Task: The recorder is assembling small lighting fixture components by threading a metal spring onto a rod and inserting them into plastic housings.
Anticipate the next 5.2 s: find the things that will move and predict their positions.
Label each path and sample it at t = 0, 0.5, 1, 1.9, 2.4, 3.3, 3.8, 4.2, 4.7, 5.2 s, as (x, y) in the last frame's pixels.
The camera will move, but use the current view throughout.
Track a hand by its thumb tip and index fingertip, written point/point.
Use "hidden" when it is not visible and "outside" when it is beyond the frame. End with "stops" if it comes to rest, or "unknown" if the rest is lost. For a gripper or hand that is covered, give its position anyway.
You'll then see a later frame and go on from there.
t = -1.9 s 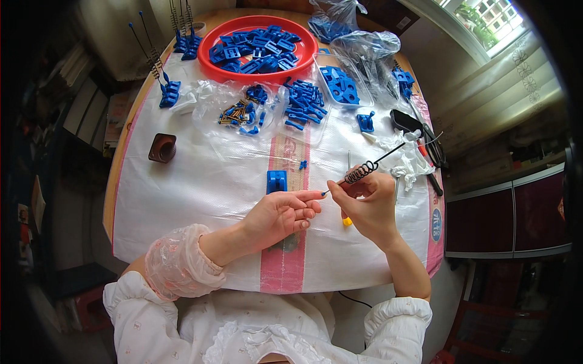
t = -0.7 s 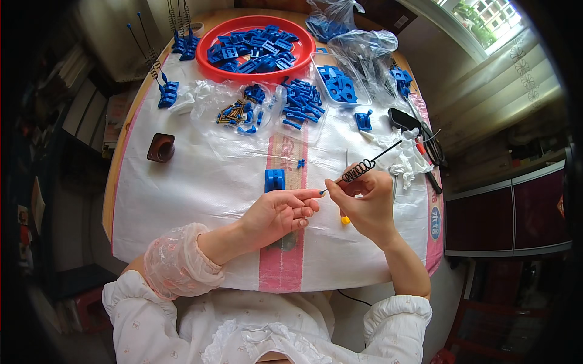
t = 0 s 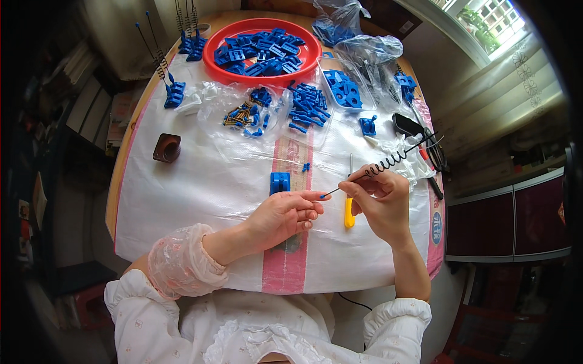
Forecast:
black coiled spring rod with blue tip: (384, 164) (385, 188) (386, 177) (379, 169) (376, 175) (365, 194) (376, 163) (388, 160) (389, 171) (388, 158)
left hand: (312, 200)/(327, 197) (313, 193)/(317, 203) (314, 194)/(324, 195) (318, 204)/(326, 200) (318, 203)/(322, 198) (317, 206)/(320, 199) (318, 207)/(321, 198) (320, 209)/(324, 199) (322, 212)/(326, 205) (318, 211)/(323, 205)
right hand: (346, 186)/(348, 188) (345, 184)/(349, 185) (340, 191)/(349, 193) (336, 188)/(345, 191) (334, 188)/(346, 194) (326, 196)/(337, 202) (334, 184)/(344, 189) (343, 174)/(352, 179) (343, 172)/(352, 179) (350, 159)/(358, 171)

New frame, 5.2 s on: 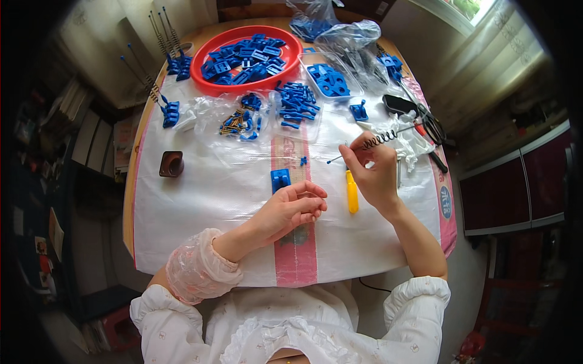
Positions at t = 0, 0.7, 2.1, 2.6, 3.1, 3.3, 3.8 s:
black coiled spring rod with blue tip: (380, 139) (371, 148) (388, 150) (387, 152) (386, 152) (388, 153) (388, 157)
left hand: (320, 200)/(324, 195) (317, 198)/(324, 196) (188, 320)/(197, 327) (224, 293)/(232, 298) (225, 291)/(231, 294) stops

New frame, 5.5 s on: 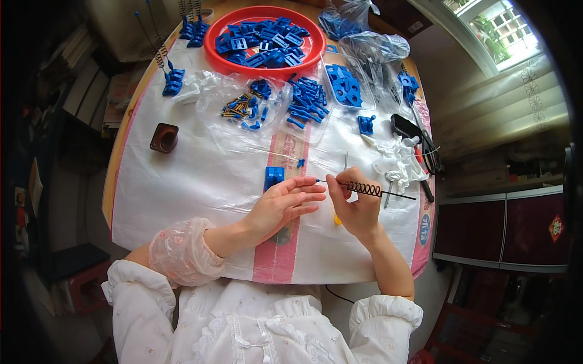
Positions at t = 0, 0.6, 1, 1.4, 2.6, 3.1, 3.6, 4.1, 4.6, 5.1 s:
black coiled spring rod with blue tip: (364, 188) (364, 188) (366, 178) (359, 179) (357, 172) stops

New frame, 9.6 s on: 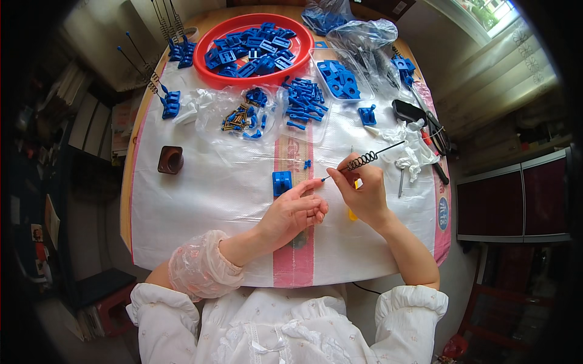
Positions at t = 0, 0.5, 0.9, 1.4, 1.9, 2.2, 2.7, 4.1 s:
black coiled spring rod with blue tip: (363, 160) (363, 160) (363, 159) (364, 159) (364, 160) (364, 161) (382, 155) (382, 154)

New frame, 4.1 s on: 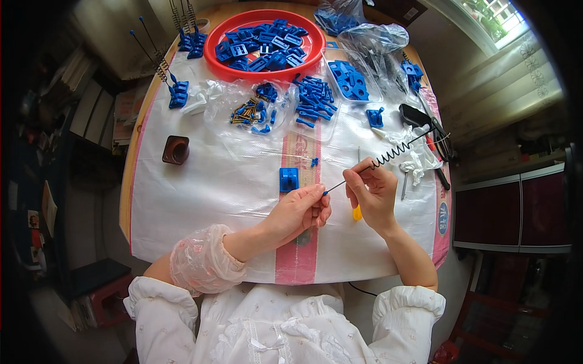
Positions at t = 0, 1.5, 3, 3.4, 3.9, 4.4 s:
black coiled spring rod with blue tip: (390, 156) (381, 175) (384, 168) (395, 161) (365, 146) (344, 155)
left hand: (321, 185)/(327, 202) (323, 187)/(329, 197) (321, 185)/(331, 197) (325, 190)/(333, 203) (320, 194)/(318, 216) (318, 197)/(317, 220)
right hand: (345, 172)/(349, 181) (337, 183)/(347, 189) (341, 181)/(347, 186) (350, 169)/(359, 178) (348, 178)/(361, 190) (337, 193)/(354, 202)

